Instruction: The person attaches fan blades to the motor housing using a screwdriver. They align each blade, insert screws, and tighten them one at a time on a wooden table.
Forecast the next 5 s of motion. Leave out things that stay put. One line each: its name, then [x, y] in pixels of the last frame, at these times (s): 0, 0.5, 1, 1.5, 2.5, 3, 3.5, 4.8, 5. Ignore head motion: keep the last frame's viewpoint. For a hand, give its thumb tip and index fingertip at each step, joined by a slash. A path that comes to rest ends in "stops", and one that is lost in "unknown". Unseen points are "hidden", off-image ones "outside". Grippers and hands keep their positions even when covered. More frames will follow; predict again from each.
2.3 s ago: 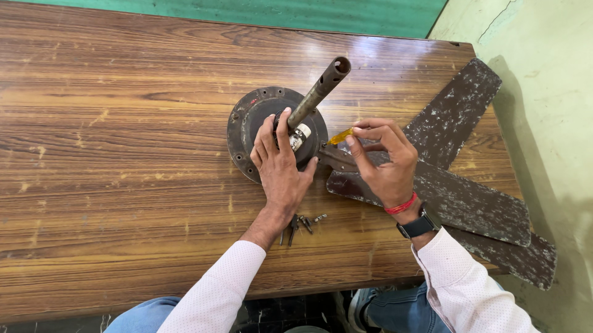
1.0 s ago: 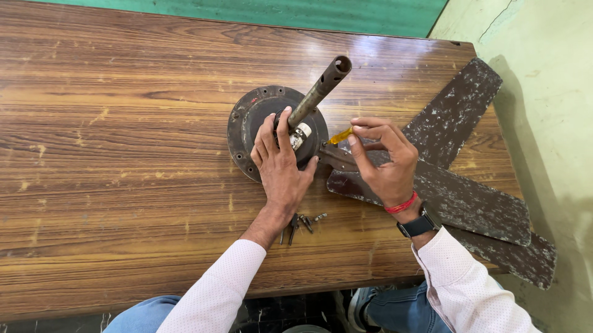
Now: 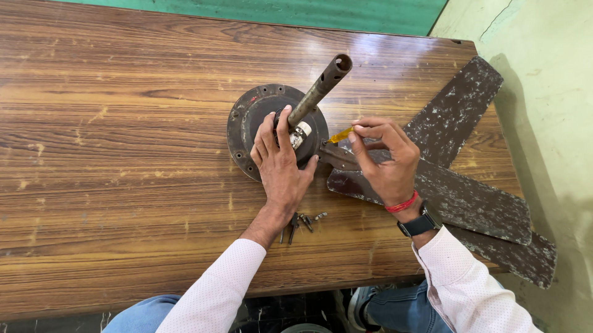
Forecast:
right hand: [351, 134]/[355, 129] [351, 134]/[355, 129] [351, 134]/[354, 129] [350, 134]/[354, 129] [350, 135]/[355, 130] [349, 136]/[355, 131] [351, 136]/[357, 131] [325, 227]/[325, 211] [325, 225]/[326, 215]

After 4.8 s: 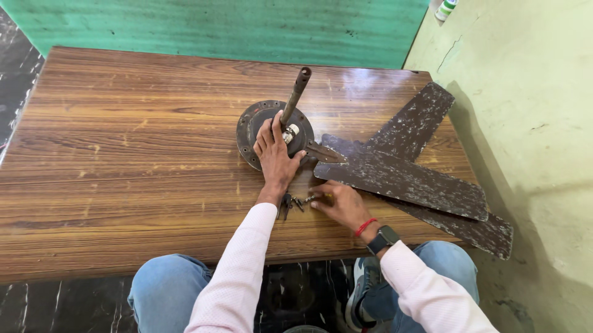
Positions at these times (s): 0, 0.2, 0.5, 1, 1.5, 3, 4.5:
speckled brown fan blade: [404, 181] [404, 181] [404, 181] [404, 181] [404, 181] [396, 155] [397, 168]
right hand: [313, 206]/[312, 193] [312, 203]/[313, 196] [312, 204]/[313, 195] [316, 200]/[315, 194] [320, 193]/[319, 188] [320, 143]/[320, 131] [317, 158]/[320, 138]

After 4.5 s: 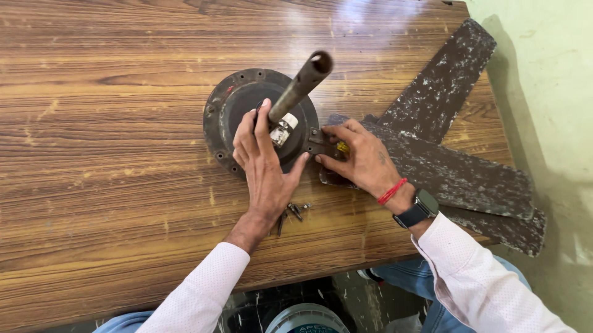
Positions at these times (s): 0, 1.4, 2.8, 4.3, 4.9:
yellow-handled screwdriver: [342, 147] [344, 147] [352, 140] [336, 160] [335, 156]
small metal screw: hidden hidden [327, 125] [308, 150] [310, 151]
right hand: [321, 161]/[325, 130] [319, 161]/[323, 132] [331, 140]/[323, 123] [316, 159]/[311, 148] [313, 158]/[317, 147]

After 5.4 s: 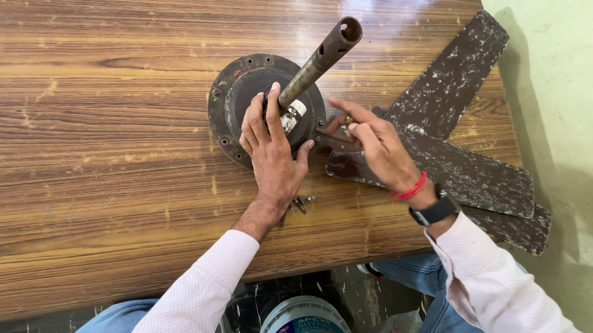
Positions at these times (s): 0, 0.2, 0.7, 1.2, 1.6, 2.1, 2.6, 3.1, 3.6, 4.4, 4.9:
yellow-handled screwdriver: [349, 123] [348, 133] [344, 117] [336, 126] [334, 127] [331, 132] [336, 132] [339, 126] stops
left hand: [311, 144]/[274, 91] [311, 143]/[274, 90] [310, 143]/[274, 89] [310, 143]/[273, 89] [311, 143]/[274, 88] [309, 143]/[274, 88] [312, 150]/[277, 84] [309, 162]/[278, 82] [309, 160]/[279, 83] stops
right hand: [351, 126]/[332, 104] [348, 125]/[339, 102] [346, 122]/[352, 87] [335, 130]/[340, 108] [335, 131]/[337, 111] [334, 135]/[334, 117] [338, 139]/[346, 121] [346, 131]/[353, 114] [346, 134]/[352, 122] [353, 129]/[356, 118] [350, 129]/[353, 121]

